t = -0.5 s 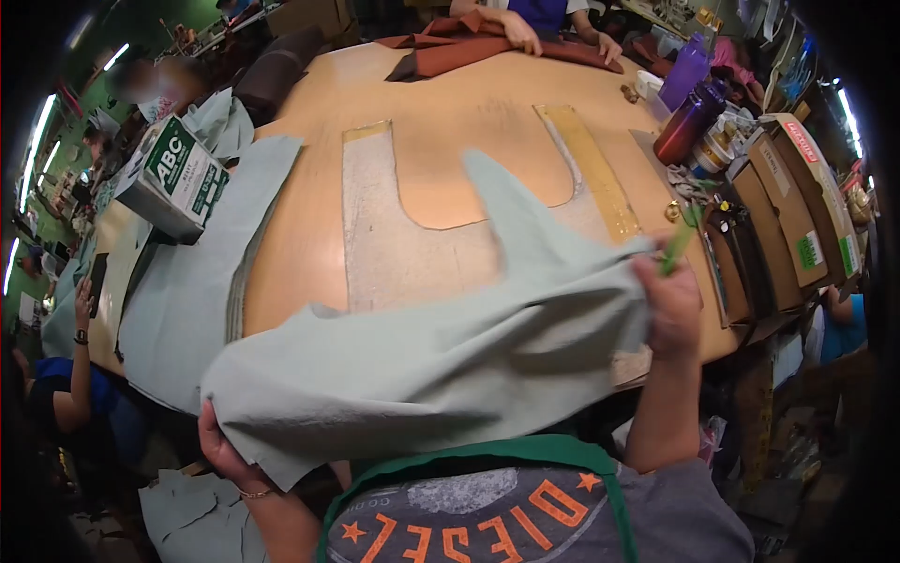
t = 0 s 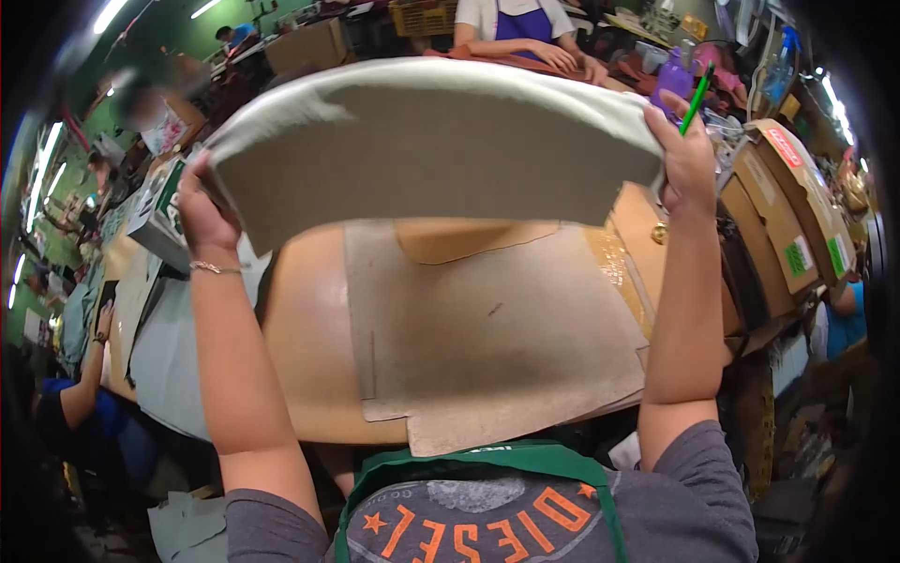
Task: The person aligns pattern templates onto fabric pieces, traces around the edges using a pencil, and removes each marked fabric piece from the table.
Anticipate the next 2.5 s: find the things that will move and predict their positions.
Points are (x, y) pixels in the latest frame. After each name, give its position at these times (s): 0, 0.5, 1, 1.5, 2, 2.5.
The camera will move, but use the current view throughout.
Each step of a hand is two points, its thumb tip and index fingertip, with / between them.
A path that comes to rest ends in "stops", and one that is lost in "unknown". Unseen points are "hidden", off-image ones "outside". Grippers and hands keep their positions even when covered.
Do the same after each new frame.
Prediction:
pale green fabric piece: (436, 141) (460, 284) (477, 316) (481, 311) (505, 300) (503, 310)
green pencil: (695, 104) (633, 253) (663, 272) (464, 272) stops
left hand: (204, 158)/(217, 144) (351, 326)/(347, 310) (346, 388)/(320, 355) (390, 225)/(375, 212) (408, 178)/(397, 179) (426, 208)/(400, 207)
right hand: (644, 108)/(656, 94) (604, 277)/(612, 257) (652, 292)/(664, 278) (485, 277)/(487, 273) stops

